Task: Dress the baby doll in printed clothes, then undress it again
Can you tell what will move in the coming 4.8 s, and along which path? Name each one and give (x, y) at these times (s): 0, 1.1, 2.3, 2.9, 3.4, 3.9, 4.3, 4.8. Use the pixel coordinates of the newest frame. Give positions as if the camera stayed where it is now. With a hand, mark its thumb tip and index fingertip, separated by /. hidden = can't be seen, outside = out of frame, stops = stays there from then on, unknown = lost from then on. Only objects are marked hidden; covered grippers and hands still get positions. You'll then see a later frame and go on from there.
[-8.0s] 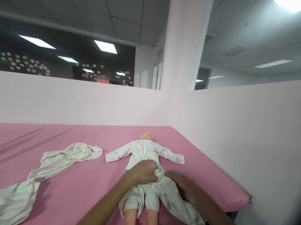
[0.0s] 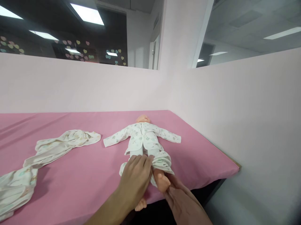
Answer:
baby doll: (144, 150) (143, 140) stops
green-printed white baby pants: (154, 165) (144, 167) (144, 167) (144, 166) (145, 156) (146, 152) (146, 154) (147, 155)
green-printed white baby shirt: (143, 136) (143, 131) (143, 127) (140, 125) stops
left hand: (146, 169)/(153, 160) (124, 142)/(128, 142) (128, 140)/(130, 141) (129, 160)/(130, 157) (126, 143)/(122, 149) (135, 128)/(135, 134) (135, 134)/(131, 139) (132, 134)/(133, 130)
right hand: (170, 179)/(166, 171) (158, 139)/(158, 143) (161, 135)/(159, 137) (159, 150)/(163, 154) (162, 137)/(165, 143) (141, 133)/(140, 132) (146, 131)/(147, 132) (159, 139)/(163, 141)

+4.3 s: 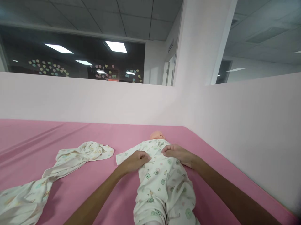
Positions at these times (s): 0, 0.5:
left hand: (150, 156)/(145, 162) (146, 154)/(147, 149)
right hand: (163, 153)/(163, 154) (177, 165)/(183, 169)

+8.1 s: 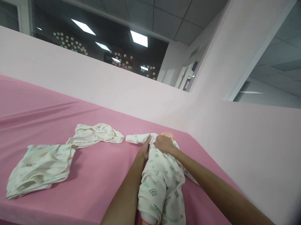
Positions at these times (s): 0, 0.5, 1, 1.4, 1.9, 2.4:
green-printed white baby pants: (161, 184) (160, 182) (165, 178) (171, 181) stops
green-printed white baby shirt: (154, 139) (154, 139) (154, 139) (177, 143) (179, 150) (186, 150)
left hand: (152, 135)/(161, 139) (152, 135)/(161, 140) (157, 140)/(160, 144) (152, 144)/(148, 149) (141, 161)/(141, 163) (156, 152)/(148, 158)
right hand: (157, 142)/(158, 145) (157, 141)/(159, 144) (176, 147)/(175, 145) (186, 154)/(185, 159) (185, 175)/(184, 175) unknown

